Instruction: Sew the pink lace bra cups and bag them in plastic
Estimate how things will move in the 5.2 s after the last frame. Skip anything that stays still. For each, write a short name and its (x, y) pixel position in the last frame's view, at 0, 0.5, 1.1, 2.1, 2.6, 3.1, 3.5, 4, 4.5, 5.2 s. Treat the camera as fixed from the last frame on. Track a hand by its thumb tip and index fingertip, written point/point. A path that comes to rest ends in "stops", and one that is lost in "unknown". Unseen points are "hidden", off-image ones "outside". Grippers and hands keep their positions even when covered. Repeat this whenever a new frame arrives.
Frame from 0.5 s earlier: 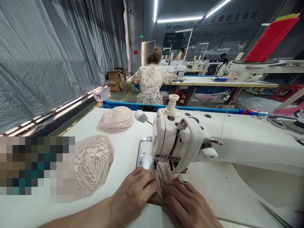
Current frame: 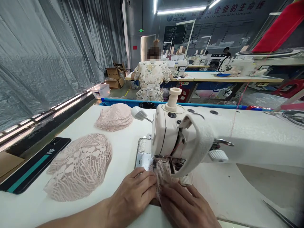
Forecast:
pink lace bra cup with mesh lining: (163, 177) (164, 178) (164, 179) (164, 175) (165, 174) (165, 169) (163, 194) hidden hidden hidden
left hand: (156, 187)/(157, 193) (158, 185)/(160, 188) (159, 189)/(160, 191) (153, 175)/(156, 176) (151, 176)/(157, 177) (147, 171)/(153, 169) (153, 216)/(152, 205) unknown
right hand: (169, 201)/(160, 199) (171, 202)/(167, 209) (165, 210)/(167, 219) (161, 213)/(159, 177) unknown

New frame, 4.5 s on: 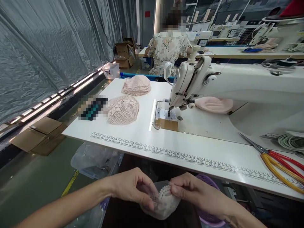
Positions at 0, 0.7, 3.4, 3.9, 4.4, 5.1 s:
pink lace bra cup with mesh lining: (163, 200) (164, 200) (150, 178) (149, 177) (157, 199) (161, 200)
left hand: (158, 212)/(159, 203) (152, 222)/(156, 208) (144, 201)/(156, 166) (152, 176)/(144, 182) (166, 183)/(162, 188) (159, 188)/(163, 199)
right hand: (172, 191)/(171, 207) (176, 183)/(173, 198) (163, 192)/(164, 198) unknown

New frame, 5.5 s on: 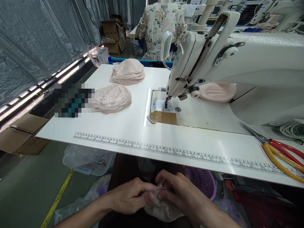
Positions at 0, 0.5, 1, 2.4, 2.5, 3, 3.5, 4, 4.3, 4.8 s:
pink lace bra cup with mesh lining: (161, 204) (158, 199) (158, 194) (157, 194) (157, 197) (159, 202) (156, 198) (159, 200) stops
left hand: (159, 199)/(157, 207) (156, 203)/(157, 203) (159, 208)/(157, 204) (149, 206)/(153, 205) (149, 208)/(154, 206) (154, 213)/(150, 204) (148, 209)/(150, 201) (151, 205)/(154, 201) (156, 216)/(159, 204) (153, 209)/(156, 204)
right hand: (161, 192)/(157, 186) (165, 189)/(166, 192) (162, 187)/(165, 192) (168, 207)/(169, 199) (165, 211)/(161, 200) (170, 208)/(174, 201) (163, 202)/(167, 208) (170, 200)/(172, 205) (167, 202)/(167, 208) (164, 217)/(162, 205)

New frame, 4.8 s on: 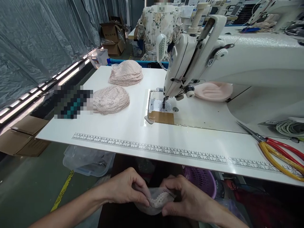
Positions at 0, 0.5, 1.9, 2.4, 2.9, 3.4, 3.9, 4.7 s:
left hand: (150, 208)/(153, 203) (148, 207)/(151, 202) (150, 200)/(153, 197) (144, 203)/(153, 203) (153, 206)/(157, 202) (155, 208)/(158, 204) (152, 219)/(154, 204) (154, 211)/(154, 206)
right hand: (161, 215)/(159, 204) (166, 202)/(167, 202) (160, 200)/(163, 202) (164, 200)/(167, 203) (164, 207)/(166, 209) (162, 203)/(162, 203) (166, 198)/(164, 200) (163, 201)/(155, 197)

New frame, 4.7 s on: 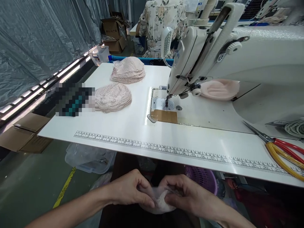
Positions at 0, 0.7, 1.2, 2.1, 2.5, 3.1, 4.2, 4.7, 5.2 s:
pink lace bra cup with mesh lining: (159, 200) (156, 203) (156, 203) (157, 205) (155, 202) (157, 202) (157, 203) (154, 195) (115, 105)
left hand: (157, 211)/(157, 205) (147, 210)/(153, 209) (147, 210)/(152, 209) (150, 214)/(157, 212) (147, 213)/(154, 211) (154, 210)/(153, 209) (147, 204)/(153, 206) (142, 198)/(148, 195) (62, 99)/(106, 94)
right hand: (166, 201)/(158, 197) (164, 214)/(172, 210) (161, 205)/(171, 208) (161, 215)/(161, 209) (160, 212)/(164, 209) (160, 203)/(164, 203) (166, 197)/(175, 199) (165, 188)/(174, 193) (121, 64)/(128, 78)

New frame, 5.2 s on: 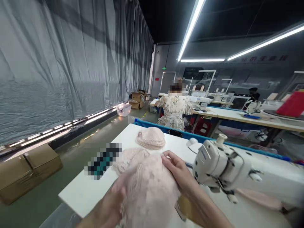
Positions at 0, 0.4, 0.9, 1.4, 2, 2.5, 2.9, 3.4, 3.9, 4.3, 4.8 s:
pink lace bra cup with mesh lining: (151, 190) (151, 135) stops
pink lace bra cup: (129, 159) (129, 159) (129, 159) (135, 165) (135, 164) outside outside outside outside hidden hidden
left hand: (125, 187)/(144, 174) (149, 122)/(148, 121) (146, 159)/(151, 157) (143, 169)/(146, 173) (147, 167)/(150, 161) outside outside unknown
right hand: (161, 154)/(162, 160) (162, 125)/(163, 125) (155, 138)/(156, 136) (154, 169)/(151, 168) (152, 157)/(149, 162) outside outside outside outside unknown

